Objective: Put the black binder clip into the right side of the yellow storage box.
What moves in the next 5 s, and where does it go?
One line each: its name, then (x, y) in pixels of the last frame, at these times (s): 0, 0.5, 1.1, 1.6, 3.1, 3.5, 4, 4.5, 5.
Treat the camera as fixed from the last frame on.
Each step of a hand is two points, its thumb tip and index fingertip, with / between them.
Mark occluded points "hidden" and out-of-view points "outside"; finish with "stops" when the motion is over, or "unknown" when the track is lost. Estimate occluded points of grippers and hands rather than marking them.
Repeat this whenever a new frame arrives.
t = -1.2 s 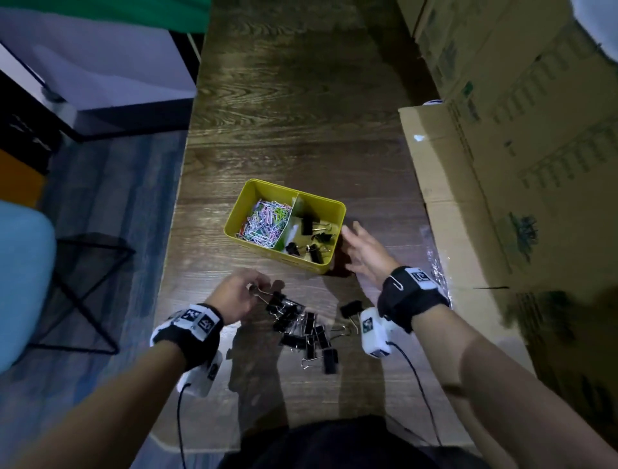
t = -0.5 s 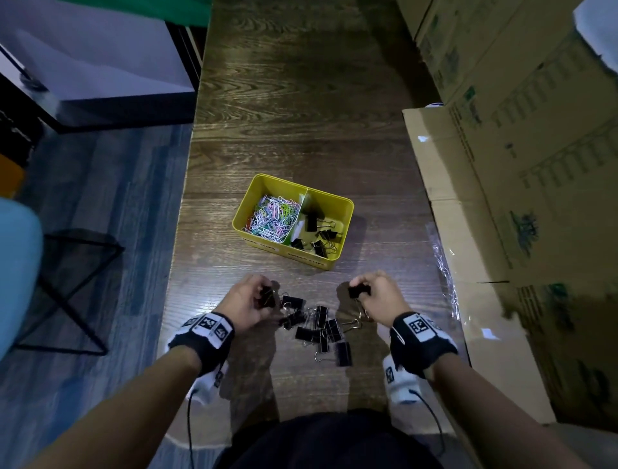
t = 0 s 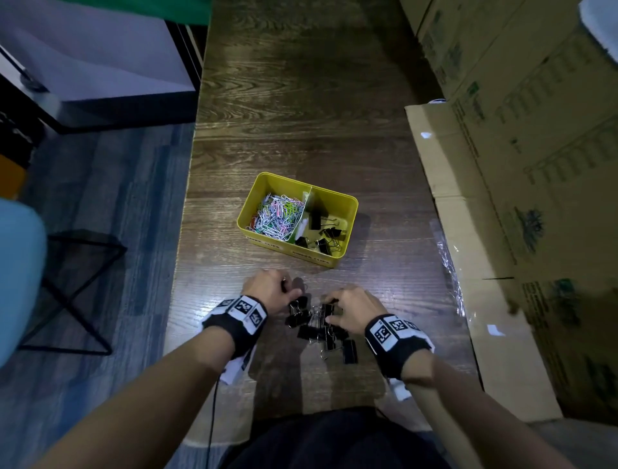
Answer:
bunch of black binder clips: (291, 286) (289, 293) (272, 277) (299, 220) hidden hidden hidden hidden hidden
bunch of black binder clips: (331, 308) (330, 296) (359, 270) (389, 236) hidden hidden hidden hidden hidden
bunch of black binder clips: hidden hidden (304, 303) (304, 303) (291, 292) (278, 300) (309, 322) (311, 303) (344, 312)
bunch of black binder clips: hidden (340, 321) (340, 321) (340, 321) (339, 309) (353, 289) (323, 323) (341, 299) (374, 276)
left hand: (300, 290)/(289, 289) (303, 301)/(290, 295) (273, 283)/(271, 266) (300, 202)/(308, 210) (297, 308)/(297, 284) (293, 290)/(287, 291) (309, 335)/(314, 310) (305, 310)/(299, 300) (341, 346)/(352, 308)
right hand: (325, 319)/(325, 298) (328, 302)/(339, 299) (364, 270)/(357, 258) (384, 211)/(375, 215) (337, 310)/(346, 307) (347, 284)/(337, 276) (319, 347)/(328, 322) (340, 291)/(342, 294) (380, 267)/(360, 256)

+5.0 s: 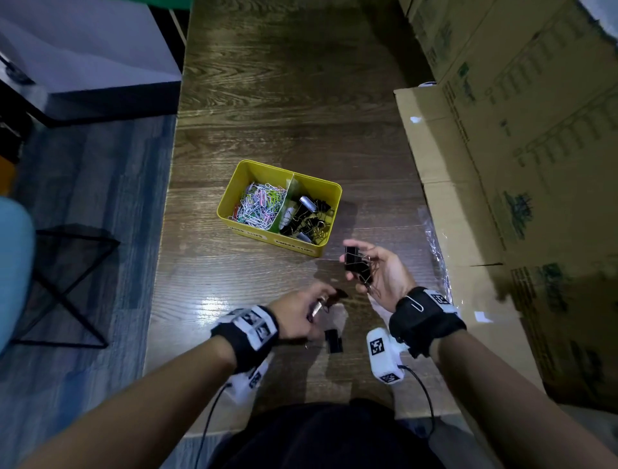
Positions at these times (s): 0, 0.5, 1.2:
bunch of black binder clips: (325, 301) (337, 314) (292, 209)
bunch of black binder clips: (357, 264) (373, 260) (332, 198)
left hand: (324, 335)/(336, 297) (334, 343)/(342, 322) (308, 188)/(310, 185)
right hand: (363, 255)/(342, 244) (374, 239)/(357, 241) (321, 168)/(316, 171)

